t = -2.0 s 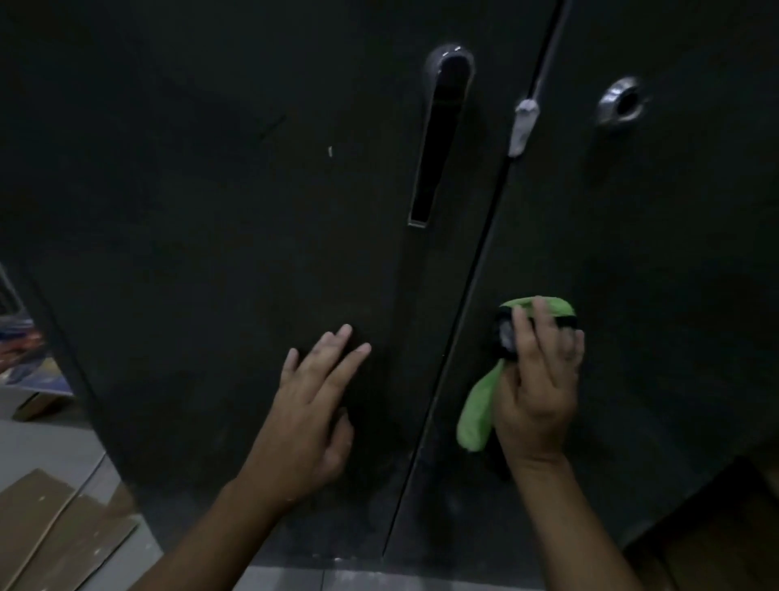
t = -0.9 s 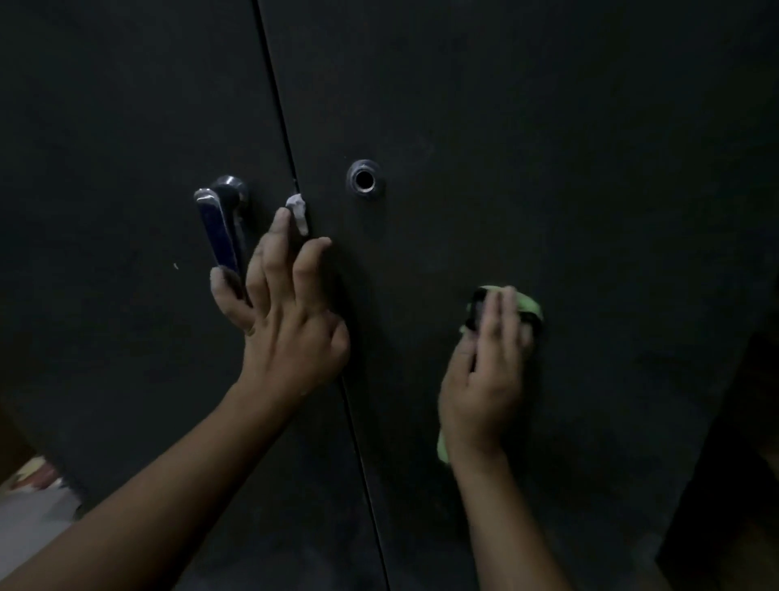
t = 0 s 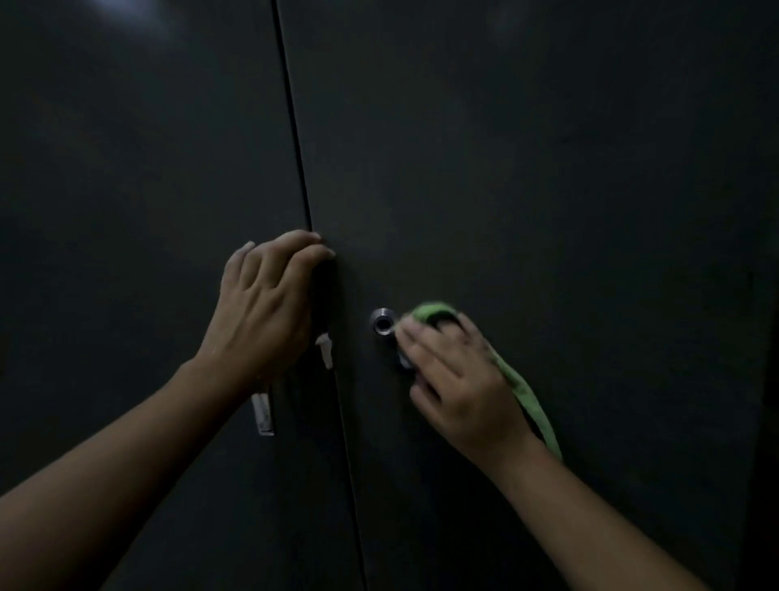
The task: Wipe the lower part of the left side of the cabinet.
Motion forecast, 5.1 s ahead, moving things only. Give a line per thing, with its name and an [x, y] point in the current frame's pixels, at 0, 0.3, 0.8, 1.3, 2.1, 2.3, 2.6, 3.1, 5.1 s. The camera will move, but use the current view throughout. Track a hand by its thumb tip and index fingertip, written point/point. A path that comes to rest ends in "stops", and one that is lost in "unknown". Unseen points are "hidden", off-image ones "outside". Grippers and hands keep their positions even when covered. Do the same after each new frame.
green and black cleaning cloth: [453, 335] [469, 317] [375, 287] [417, 294] [558, 487] [514, 560] [498, 581] [495, 567] hidden
left hand: [321, 301]/[322, 251] [314, 305]/[297, 231] [302, 310]/[282, 233] [317, 319]/[309, 240] [425, 434]/[442, 382] [425, 425]/[442, 380] [426, 424]/[441, 384] [421, 427]/[435, 387] [590, 573]/[605, 532]
right hand: [418, 368]/[399, 329] [457, 341]/[432, 306] [366, 324]/[333, 311] [410, 320]/[377, 288] [536, 506]/[527, 463] [490, 584]/[457, 563] outside/[448, 590] outside/[466, 583] unknown

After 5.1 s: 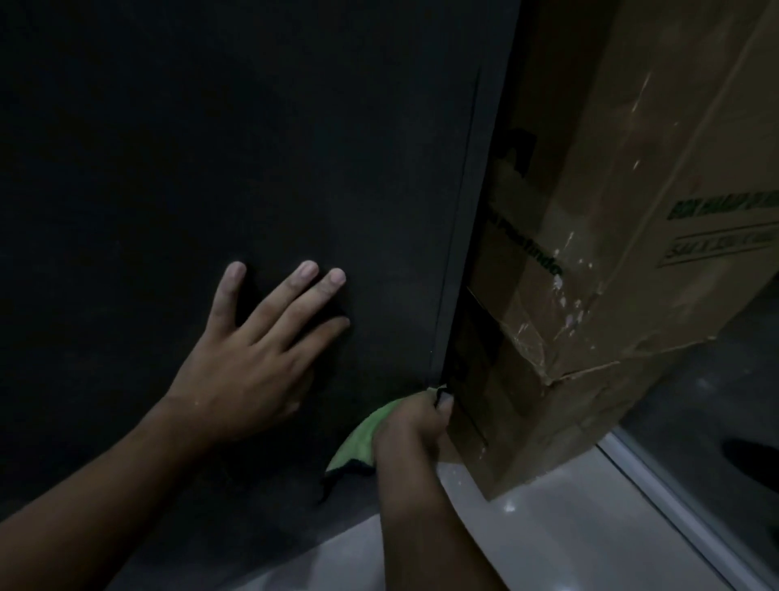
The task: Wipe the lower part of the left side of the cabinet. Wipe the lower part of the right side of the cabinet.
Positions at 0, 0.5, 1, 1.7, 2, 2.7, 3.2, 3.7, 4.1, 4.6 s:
green and black cleaning cloth: hidden hidden [386, 485] [222, 451] [189, 496] [165, 411] [209, 387] [140, 521] [16, 570] [177, 546]
left hand: [311, 355]/[332, 307] [333, 398]/[355, 352] [295, 447]/[327, 395] [4, 532]/[42, 424] outside/[28, 429] [22, 512]/[36, 423] outside/[9, 443] outside outside outside

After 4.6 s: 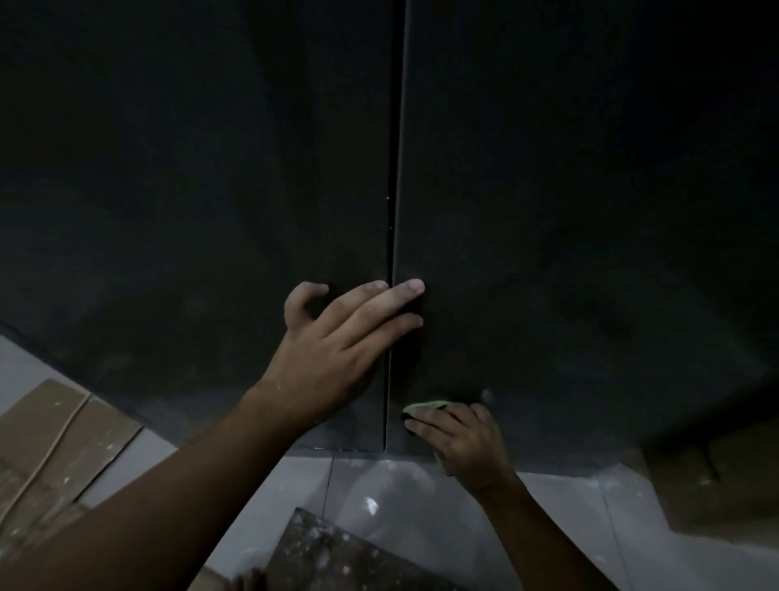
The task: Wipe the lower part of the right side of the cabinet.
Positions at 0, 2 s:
green and black cleaning cloth: [432, 412] [413, 449]
left hand: [379, 330]/[413, 301] [421, 357]/[431, 360]
right hand: [433, 429]/[411, 413] [406, 448]/[416, 440]

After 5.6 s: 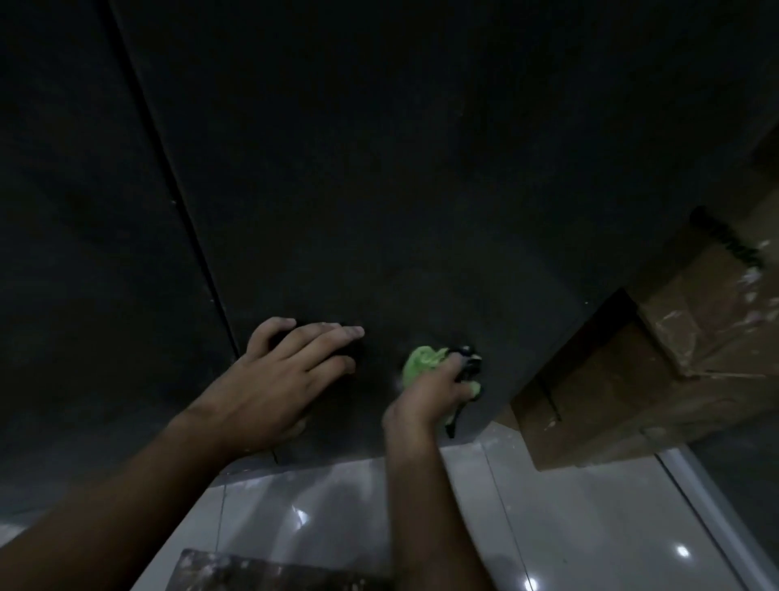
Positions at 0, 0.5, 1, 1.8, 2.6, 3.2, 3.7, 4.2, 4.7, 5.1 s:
green and black cleaning cloth: hidden hidden [357, 367] [131, 351] [97, 172] [110, 238] [129, 270] outside [468, 117] [584, 158]
left hand: [291, 431]/[347, 372] [252, 401]/[291, 348] [130, 358]/[168, 301] [173, 344]/[146, 341] [171, 165]/[54, 113] [155, 247]/[99, 200] [177, 286]/[148, 232] [393, 48]/outside [465, 196]/[509, 102] [617, 176]/[632, 136]

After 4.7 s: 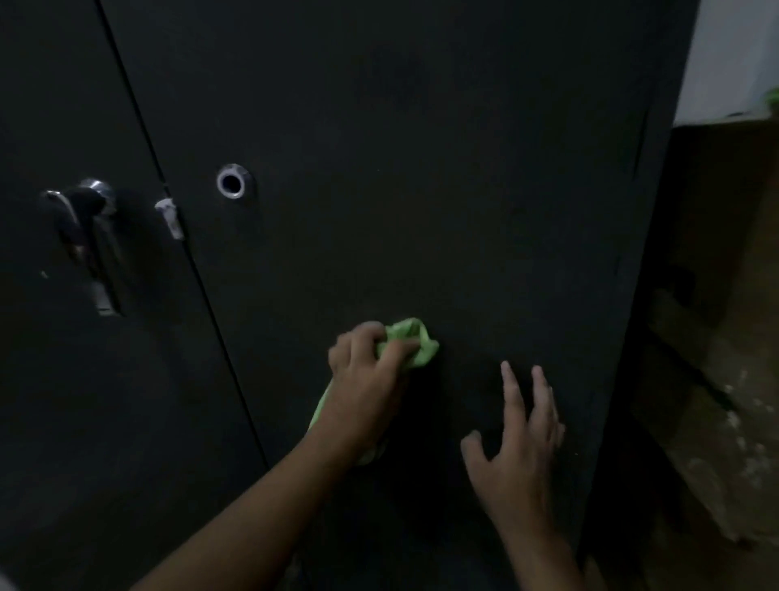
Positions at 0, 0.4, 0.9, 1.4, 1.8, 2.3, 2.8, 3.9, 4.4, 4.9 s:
green and black cleaning cloth: [396, 347] [475, 359] [555, 448] [571, 399] [409, 293] [281, 177] [105, 101] outside outside outside
left hand: [408, 389]/[412, 341] [499, 368]/[506, 341] [464, 474]/[524, 422] [425, 457]/[472, 402] [275, 293]/[304, 227] [102, 252]/[124, 218] [77, 278]/[79, 200] outside outside outside
right hand: [466, 435]/[503, 360] [430, 439]/[514, 367] [557, 456]/[591, 422] [554, 397]/[606, 380] [429, 303]/[398, 250] [289, 179]/[239, 136] [118, 125]/[33, 63] outside outside outside

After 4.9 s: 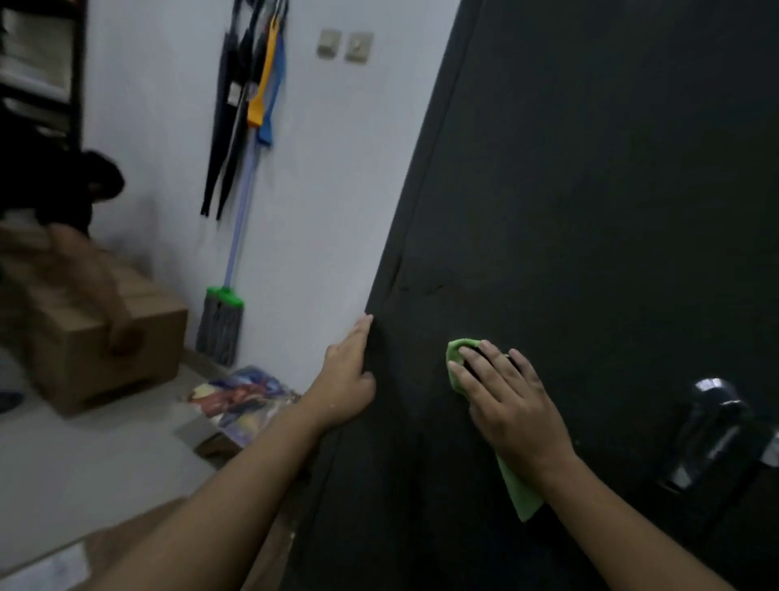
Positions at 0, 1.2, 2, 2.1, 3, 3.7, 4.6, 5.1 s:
green and black cleaning cloth: [472, 384] outside outside outside outside outside outside outside
left hand: [368, 371]/[367, 314] [276, 565]/[290, 553] [272, 580]/[286, 568] [272, 580]/[285, 568] [273, 581]/[286, 572] [251, 572]/[269, 575] outside/[282, 576] outside/[279, 576]
right hand: [479, 391]/[459, 360] outside outside outside outside outside/[274, 582] outside outside

